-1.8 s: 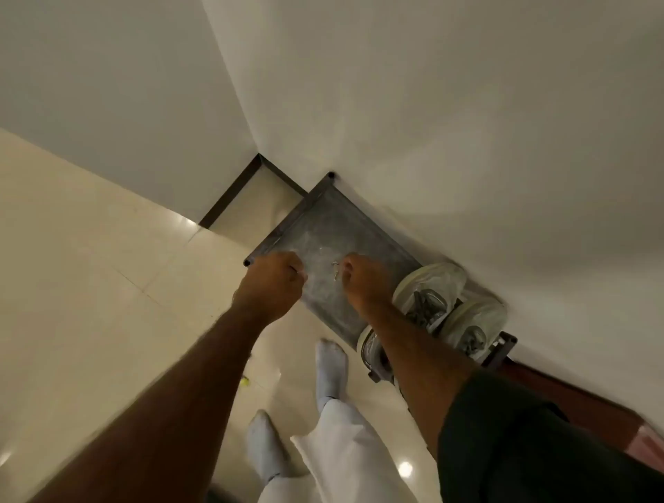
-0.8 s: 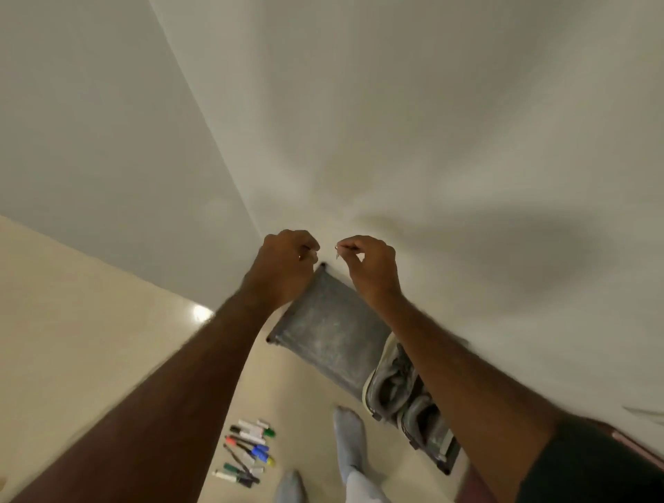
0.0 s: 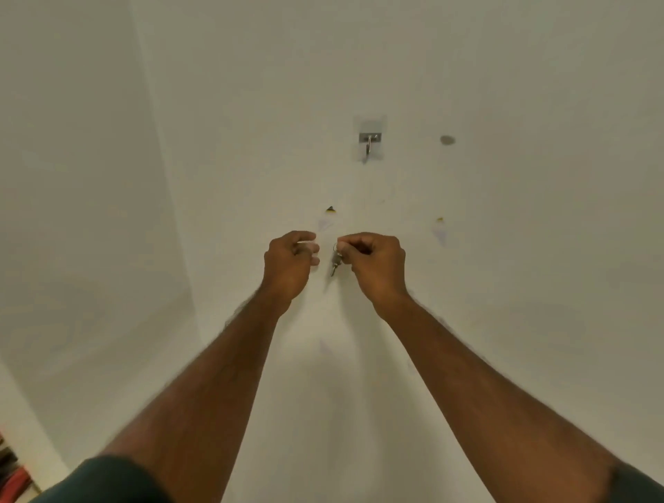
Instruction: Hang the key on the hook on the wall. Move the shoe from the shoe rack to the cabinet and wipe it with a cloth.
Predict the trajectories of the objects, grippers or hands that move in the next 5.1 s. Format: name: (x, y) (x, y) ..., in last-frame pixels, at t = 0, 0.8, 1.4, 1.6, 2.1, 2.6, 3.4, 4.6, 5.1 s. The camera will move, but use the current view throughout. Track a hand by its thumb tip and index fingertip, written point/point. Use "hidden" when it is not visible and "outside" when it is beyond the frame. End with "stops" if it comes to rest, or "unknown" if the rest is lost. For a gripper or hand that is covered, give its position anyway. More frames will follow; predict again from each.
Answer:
small metal key: (335, 262) (362, 161) (366, 168) (366, 168) hidden hidden hidden hidden hidden
left hand: (303, 251)/(314, 238) (347, 167)/(360, 160) (361, 255)/(363, 257) (373, 311)/(375, 317) outside outside outside outside outside
right hand: (342, 246)/(338, 246) (371, 144)/(372, 143) (397, 234)/(395, 239) (438, 305)/(436, 308) outside outside outside outside outside

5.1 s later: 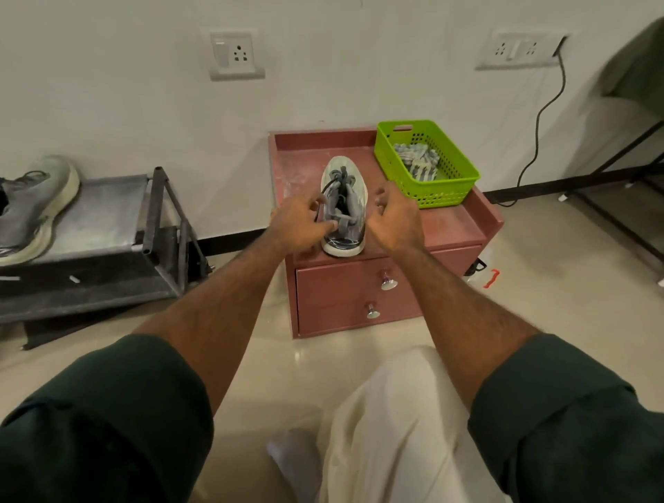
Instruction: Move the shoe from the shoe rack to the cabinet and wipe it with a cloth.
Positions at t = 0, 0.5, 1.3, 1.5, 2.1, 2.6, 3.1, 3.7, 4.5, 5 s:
striped fringed cloth: (421, 168) (417, 166) (419, 133) (392, 206) (391, 205) (389, 207) (394, 220) (392, 223) (357, 238) (328, 256)
left hand: (337, 223)/(326, 200) (374, 148)/(360, 163) (350, 204)/(351, 205) (351, 242)/(350, 222) (350, 246)/(344, 215) (341, 235)/(332, 222) (333, 236)/(325, 220) (319, 232)/(318, 224) (337, 209)/(320, 232) (324, 215)/(322, 223)
right hand: (380, 209)/(375, 195) (425, 166)/(428, 153) (403, 135)/(424, 134) (391, 196)/(407, 204) (375, 211)/(393, 199) (380, 212)/(385, 195) (388, 235)/(383, 215) (393, 236)/(387, 220) (355, 253)/(352, 220) (343, 278)/(329, 226)

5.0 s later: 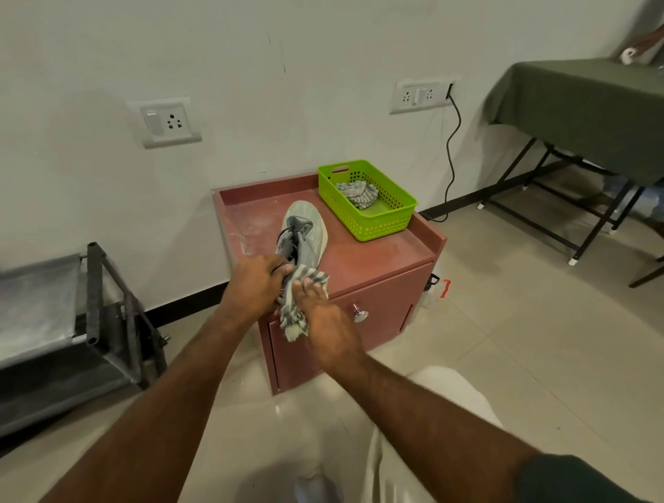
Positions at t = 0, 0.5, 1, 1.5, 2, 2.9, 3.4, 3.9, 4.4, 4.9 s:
grey sneaker with white sole: (302, 247) (282, 250) (282, 253) (281, 252) (284, 253) (292, 253) (297, 243) (290, 246) (283, 254) (273, 247)
striped fringed cloth: (299, 302) (314, 287) (332, 296) (347, 272) (313, 256) (325, 270) (323, 256) (335, 266) (316, 251) (281, 273)
left hand: (289, 264)/(288, 271) (288, 256)/(288, 265) (282, 259)/(284, 276) (283, 258)/(279, 278) (290, 261)/(291, 275) (301, 266)/(277, 250) (294, 284)/(269, 255) (297, 294)/(260, 229) (300, 311)/(280, 256) (292, 306)/(270, 256)
right hand: (320, 322)/(297, 274) (332, 319)/(314, 271) (338, 313)/(336, 280) (349, 288)/(366, 258) (322, 270)/(311, 252) (333, 282)/(319, 255) (307, 265)/(314, 246) (308, 268)/(312, 260) (313, 271)/(310, 240) (299, 287)/(273, 246)

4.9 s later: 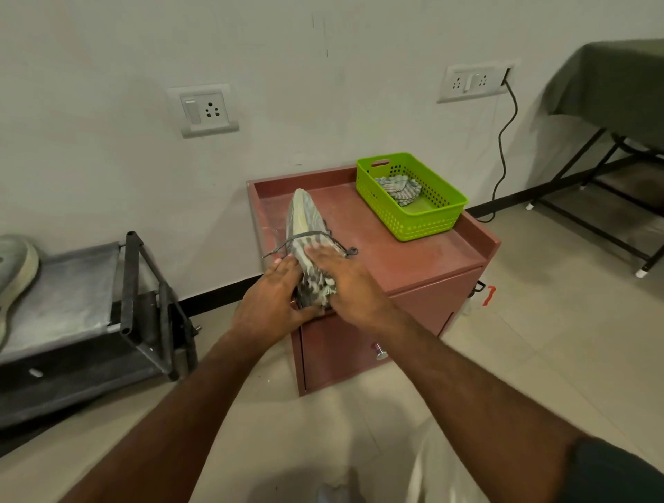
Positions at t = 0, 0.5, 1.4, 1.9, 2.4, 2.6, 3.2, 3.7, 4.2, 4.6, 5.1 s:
grey sneaker with white sole: (309, 244) (312, 247) (312, 250) (314, 254) (308, 248) (301, 245) (310, 249) (318, 249) (316, 249) (319, 249) (320, 252)
striped fringed cloth: (316, 273) (328, 268) (339, 310) (354, 305) (344, 254) (325, 268) (348, 255) (337, 259) (340, 261) (337, 264) (364, 247)
right hand: (335, 290)/(310, 243) (357, 283)/(323, 247) (364, 332)/(330, 285) (362, 331)/(367, 272) (366, 278)/(343, 237) (353, 289)/(318, 246) (369, 273)/(345, 238) (359, 270)/(322, 253) (351, 277)/(324, 256) (355, 273)/(323, 238) (358, 255)/(356, 237)

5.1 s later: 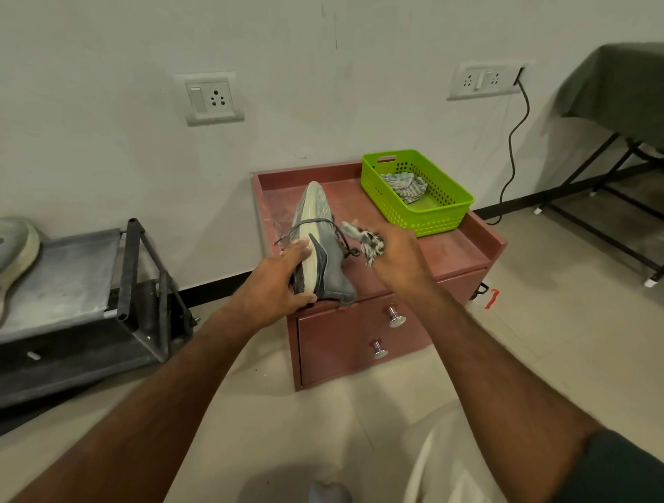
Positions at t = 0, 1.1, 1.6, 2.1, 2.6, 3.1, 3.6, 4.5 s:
striped fringed cloth: (365, 242) (324, 261) (349, 237) (336, 308) (345, 257) (352, 231) (325, 246) (350, 239)
right hand: (359, 249)/(357, 231) (345, 275)/(312, 243) (348, 253)/(342, 216) (339, 325)/(317, 306) (348, 271)/(333, 244) (352, 249)/(345, 216) (331, 261)/(308, 236) (352, 254)/(339, 228)

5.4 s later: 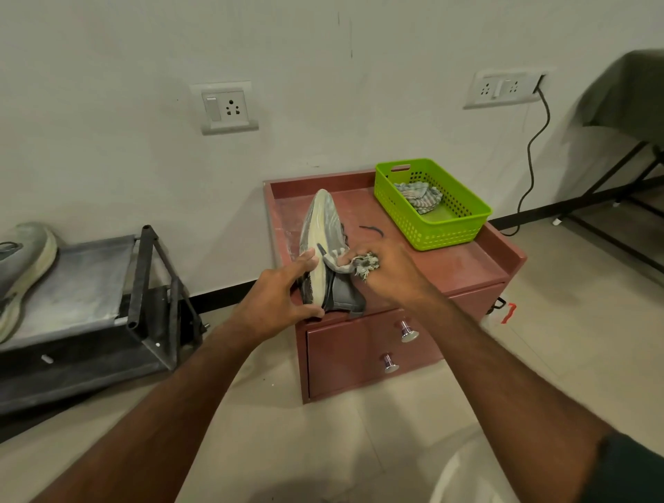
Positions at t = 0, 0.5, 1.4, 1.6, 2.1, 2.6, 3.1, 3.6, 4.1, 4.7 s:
striped fringed cloth: (355, 262) (340, 261) (337, 278) (357, 277) (365, 280) (348, 265) (351, 269) (363, 262) (345, 261) (336, 253)
left hand: (325, 313)/(316, 255) (326, 314)/(302, 239) (329, 311)/(307, 238) (328, 309)/(311, 240) stops
right hand: (349, 269)/(338, 260) (343, 276)/(319, 252) (332, 291)/(319, 279) (349, 277)/(340, 269) (370, 273)/(352, 269) (343, 272)/(325, 257) (358, 284)/(333, 256) (366, 272)/(354, 252) (359, 279)/(332, 243) (348, 261)/(325, 237)

